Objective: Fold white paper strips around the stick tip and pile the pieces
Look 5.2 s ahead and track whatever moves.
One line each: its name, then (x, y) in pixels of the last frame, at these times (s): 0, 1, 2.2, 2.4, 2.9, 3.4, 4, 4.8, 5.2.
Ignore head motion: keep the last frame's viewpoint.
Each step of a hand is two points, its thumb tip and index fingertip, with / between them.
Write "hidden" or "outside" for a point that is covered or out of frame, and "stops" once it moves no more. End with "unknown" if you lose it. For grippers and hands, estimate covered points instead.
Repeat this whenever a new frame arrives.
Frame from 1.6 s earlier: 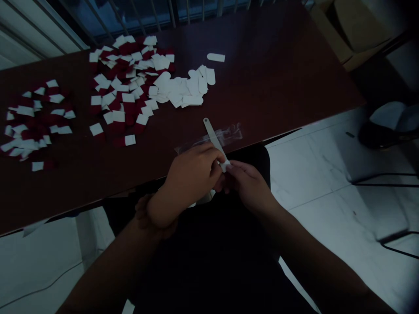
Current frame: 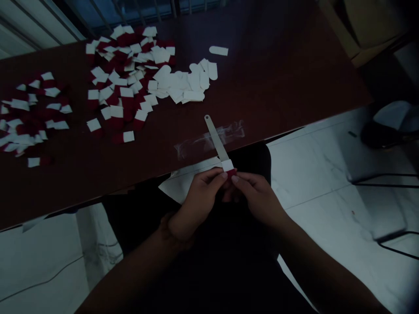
left hand: (230, 172)/(235, 177) (226, 165)/(230, 174) (230, 166)/(235, 174) (225, 163)/(235, 173) (228, 167)/(230, 174) (231, 173)/(233, 180) (231, 170)/(233, 171) (235, 168)/(234, 164) (227, 162)/(232, 170)
right hand: (230, 175)/(222, 186) (236, 177)/(223, 180) (235, 180)/(222, 180) (234, 178)/(223, 180) (234, 172)/(229, 182) (239, 170)/(236, 174) (234, 169)/(233, 181) (232, 172)/(225, 183) (233, 170)/(223, 183)

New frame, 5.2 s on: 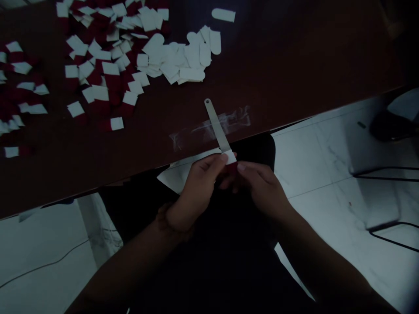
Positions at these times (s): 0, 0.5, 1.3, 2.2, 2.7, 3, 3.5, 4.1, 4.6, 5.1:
left hand: (228, 154)/(233, 163) (230, 159)/(234, 170) (230, 157)/(239, 156) (219, 149)/(233, 164) (212, 162)/(224, 148) (219, 161)/(227, 148) (221, 162)/(229, 147) (219, 163)/(232, 152) (218, 162)/(231, 153) (215, 160)/(227, 148)
right hand: (234, 164)/(223, 178) (230, 166)/(233, 180) (233, 163)/(225, 173) (231, 154)/(217, 163) (230, 149)/(216, 169) (229, 149)/(221, 170) (229, 145)/(221, 162) (230, 147)/(222, 161) (229, 147)/(222, 162) (231, 150)/(225, 168)

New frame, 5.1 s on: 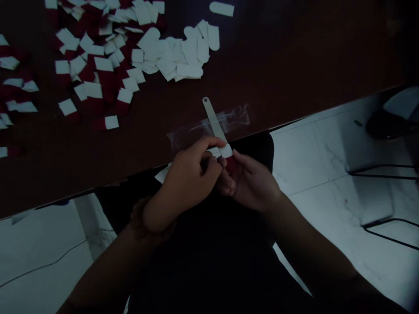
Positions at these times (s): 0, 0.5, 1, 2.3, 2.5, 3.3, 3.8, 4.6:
red and white sleeve piece: (228, 157) (228, 157) (228, 157) (110, 120) stops
left hand: (214, 160)/(227, 148) (217, 160)/(227, 146) (217, 160)/(228, 148) (68, 142)/(70, 126) (75, 174)/(85, 161) (33, 160)/(42, 157) (31, 159)/(41, 157) outside/(1, 157)
right hand: (231, 150)/(225, 168) (230, 150)/(225, 165) (230, 150)/(224, 165) (215, 190)/(211, 194) (215, 196)/(212, 198) (177, 78)/(172, 76) (207, 42)/(205, 40) (236, 73)/(234, 35)

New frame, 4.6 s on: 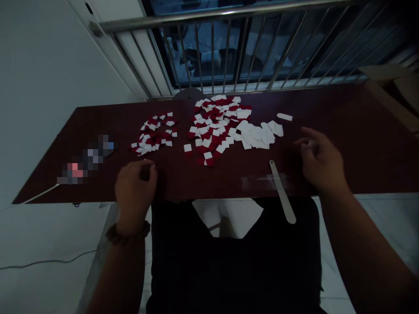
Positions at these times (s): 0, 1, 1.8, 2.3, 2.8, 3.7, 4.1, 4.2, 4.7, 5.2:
red and white sleeve piece: hidden (262, 235) (290, 228) (295, 223) (292, 207) (295, 205) stops
white rounded paper strip: hidden (288, 152) (288, 152) (288, 152) (288, 152) (288, 152) (288, 152) (288, 152) (295, 159) (309, 159)
left hand: (154, 166)/(153, 162) (277, 236)/(281, 232) (296, 232)/(285, 226) (299, 224)/(294, 227) (296, 203)/(287, 208) (294, 196)/(300, 200) (293, 191)/(301, 198) (293, 192)/(301, 198) (296, 209)/(303, 206) (294, 204)/(303, 207)
right hand: (300, 147)/(300, 129) (349, 202)/(336, 201) (293, 227)/(291, 229) (296, 219)/(295, 224) (293, 198)/(290, 201) (308, 200)/(298, 206) (301, 204)/(290, 215) (315, 194)/(303, 204) (313, 180)/(298, 159) (317, 169)/(312, 148)

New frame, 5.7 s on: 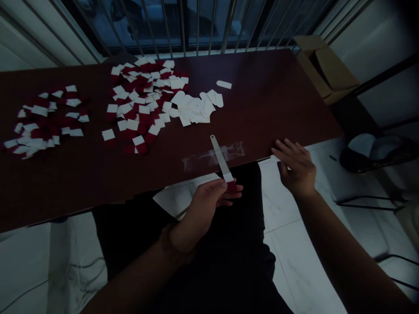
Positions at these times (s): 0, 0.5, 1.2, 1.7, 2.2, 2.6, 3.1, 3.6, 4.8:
white rounded paper strip: (244, 164) (240, 211) (217, 156) (225, 166) (225, 166) (226, 169) (222, 160) (226, 170) (227, 173)
left hand: (227, 181)/(237, 184) (236, 218)/(235, 217) (220, 158)/(218, 147) (223, 165)/(225, 158) (224, 168)/(225, 162) (225, 166)/(225, 160) (220, 156)/(221, 160) (228, 164)/(228, 160) (222, 173)/(225, 170)
right hand: (279, 161)/(271, 149) (241, 222)/(229, 208) (230, 173)/(220, 179) (230, 180)/(219, 182) (229, 179)/(219, 181) stops

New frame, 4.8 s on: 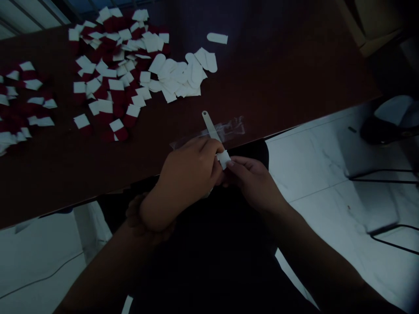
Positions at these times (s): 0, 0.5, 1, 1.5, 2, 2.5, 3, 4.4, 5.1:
left hand: (215, 158)/(220, 154) (217, 166)/(223, 165) (214, 169)/(219, 166) (224, 168)/(224, 168) (232, 165)/(240, 170) (229, 161)/(238, 166) (213, 176)/(221, 159) (214, 170)/(223, 159) (214, 169)/(224, 159)
right hand: (224, 161)/(216, 169) (224, 160)/(217, 170) (226, 164)/(215, 169) (231, 167)/(221, 167) (229, 177)/(224, 196) (228, 178)/(226, 195) (231, 171)/(220, 182) (228, 166)/(217, 174) (223, 158)/(220, 173)

